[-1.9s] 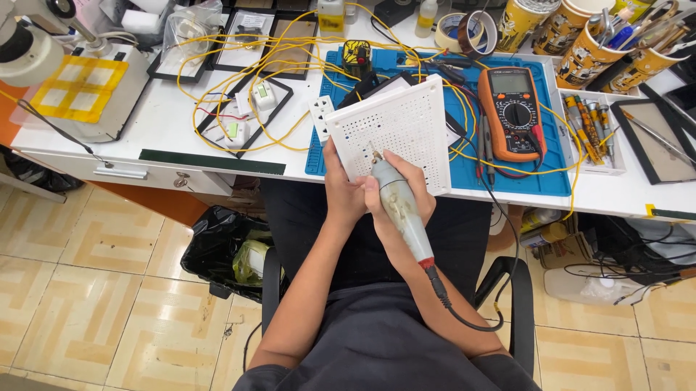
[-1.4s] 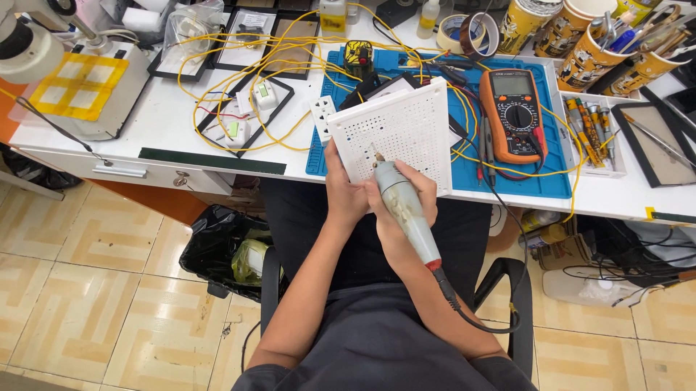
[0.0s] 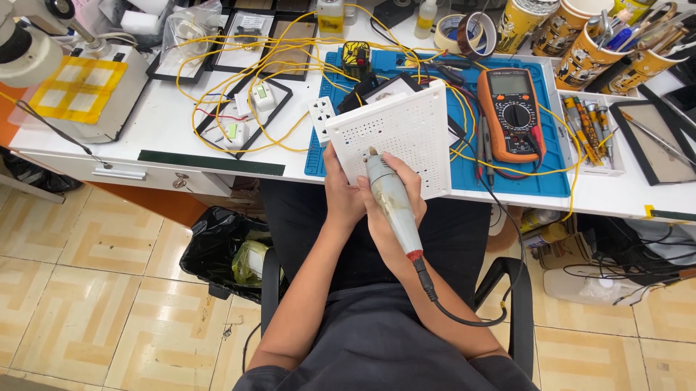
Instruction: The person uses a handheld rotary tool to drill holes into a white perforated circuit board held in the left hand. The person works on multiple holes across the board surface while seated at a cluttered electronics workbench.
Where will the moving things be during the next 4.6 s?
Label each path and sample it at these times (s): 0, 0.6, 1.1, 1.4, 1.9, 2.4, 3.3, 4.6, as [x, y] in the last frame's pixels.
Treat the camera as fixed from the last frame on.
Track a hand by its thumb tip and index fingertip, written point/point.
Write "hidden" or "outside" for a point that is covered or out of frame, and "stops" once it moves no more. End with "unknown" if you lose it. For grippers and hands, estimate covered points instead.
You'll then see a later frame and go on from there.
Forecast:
grey corded rotary tool: [395, 204] [404, 219] [409, 217] [408, 215] [403, 211] [404, 214] [394, 212] [397, 212]
right hand: [362, 175]/[391, 158] [367, 189]/[394, 174] [378, 187]/[406, 173] [375, 184]/[403, 172] [365, 183]/[395, 166] [371, 183]/[398, 166] [357, 182]/[389, 164] [366, 181]/[394, 165]

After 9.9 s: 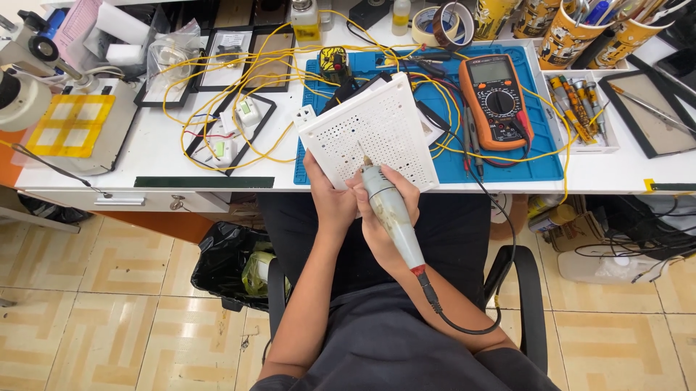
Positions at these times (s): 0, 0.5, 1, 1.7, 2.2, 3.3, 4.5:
right hand: [359, 188]/[386, 168] [355, 185]/[381, 164] [355, 185]/[381, 164] [351, 187]/[377, 163] [348, 185]/[373, 162] [356, 192]/[372, 160] [358, 201]/[377, 169]

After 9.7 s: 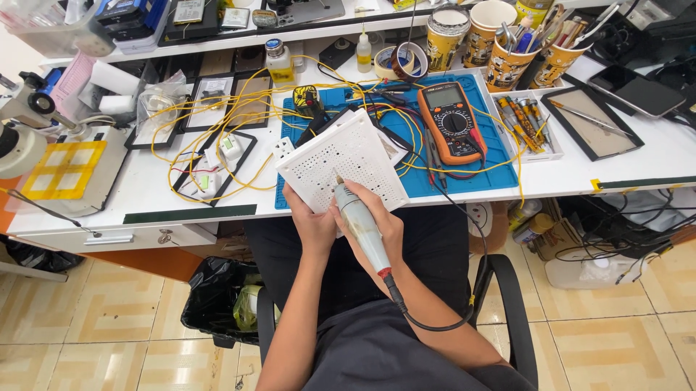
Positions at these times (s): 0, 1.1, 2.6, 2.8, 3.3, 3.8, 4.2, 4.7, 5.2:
right hand: [333, 210]/[347, 184] [332, 212]/[350, 188] [331, 213]/[348, 189] [333, 213]/[351, 190] [338, 212]/[359, 192] [336, 212]/[357, 191] stops

